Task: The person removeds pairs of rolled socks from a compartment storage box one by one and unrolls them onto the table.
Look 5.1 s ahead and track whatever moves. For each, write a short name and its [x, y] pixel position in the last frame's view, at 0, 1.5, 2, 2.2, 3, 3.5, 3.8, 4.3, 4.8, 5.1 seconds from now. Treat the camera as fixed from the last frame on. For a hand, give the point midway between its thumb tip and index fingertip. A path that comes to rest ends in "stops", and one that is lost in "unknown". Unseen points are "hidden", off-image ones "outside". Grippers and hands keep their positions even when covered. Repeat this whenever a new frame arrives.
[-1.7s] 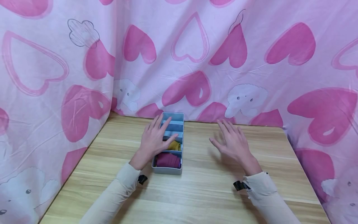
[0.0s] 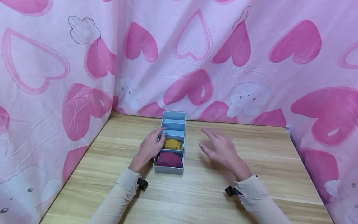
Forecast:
maroon striped sock with yellow toe: [169, 160] [169, 160] [168, 160] [168, 160] [168, 160] [168, 160] [168, 160] [171, 156] [182, 151] [192, 151]
right hand: [202, 137] [175, 157] [171, 160] [171, 161] [171, 164] [172, 164] [173, 163] [175, 157] [187, 151] [197, 150]

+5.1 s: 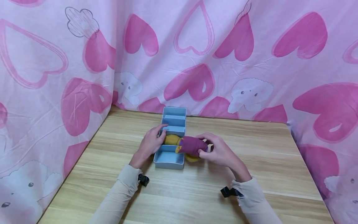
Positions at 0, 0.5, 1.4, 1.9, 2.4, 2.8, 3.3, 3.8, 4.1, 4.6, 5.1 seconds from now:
maroon striped sock with yellow toe: [192, 147] [200, 155] [201, 153] [207, 152] [203, 148] [203, 146] [201, 143] [202, 143] stops
left hand: [167, 128] [167, 128] [167, 128] [205, 151] [208, 165] [206, 163] [208, 163] [208, 165] [208, 166] stops
right hand: [198, 147] [205, 154] [206, 154] [206, 151] [208, 149] [208, 147] [207, 145] [208, 143] stops

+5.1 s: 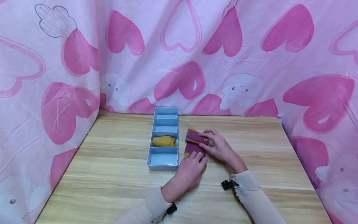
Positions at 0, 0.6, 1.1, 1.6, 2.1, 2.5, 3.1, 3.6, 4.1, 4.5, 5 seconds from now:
left hand: [204, 167] [205, 170] [205, 172] [205, 177] [207, 179] [208, 179] stops
right hand: [200, 141] [202, 137] [202, 136] [201, 139] [203, 135] [203, 135] [204, 133] [204, 132] [206, 129] [207, 130] [213, 127]

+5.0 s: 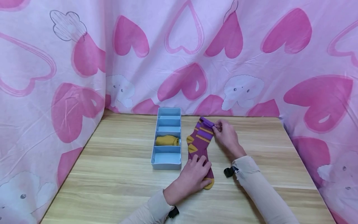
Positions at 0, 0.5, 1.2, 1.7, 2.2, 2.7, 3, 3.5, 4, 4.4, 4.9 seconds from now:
maroon striped sock with yellow toe: [193, 138] [193, 137] [195, 136] [199, 134] [201, 134] [200, 134] [199, 134] [196, 135] [197, 136] [198, 136] [196, 144]
maroon striped sock with yellow toe: [200, 147] [201, 147] [203, 142] [207, 149] [212, 150] stops
left hand: [212, 175] [213, 175] [211, 156] [203, 147] [200, 150] [200, 151] [200, 149] [198, 148] [200, 149] [202, 152] [194, 137]
right hand: [215, 127] [213, 127] [208, 139] [206, 144] [214, 144] [213, 145] stops

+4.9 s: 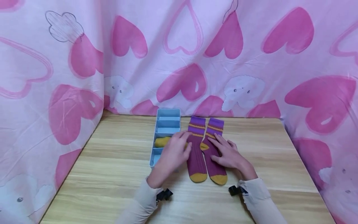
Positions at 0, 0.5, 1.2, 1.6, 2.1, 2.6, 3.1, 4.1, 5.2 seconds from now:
maroon striped sock with yellow toe: [213, 151] [212, 137] stops
left hand: [192, 139] [161, 127] [160, 128] stops
right hand: [211, 148] [199, 141] [175, 142] [168, 143] [168, 142] [167, 145] [168, 146] [169, 145] [170, 141]

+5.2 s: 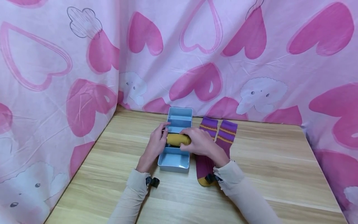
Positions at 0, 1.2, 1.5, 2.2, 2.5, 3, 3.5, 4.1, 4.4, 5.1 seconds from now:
rolled mustard yellow socks: [178, 140] [186, 136] [195, 139] [222, 141] [231, 144] [243, 152] stops
left hand: [169, 126] [170, 127] [170, 127] [170, 127] [170, 127] [170, 126] [187, 129] [242, 165] [246, 168] [247, 168]
right hand: [180, 141] [188, 138] [197, 140] [225, 140] [234, 144] [245, 152] [248, 152] [250, 150] [250, 152] [250, 147]

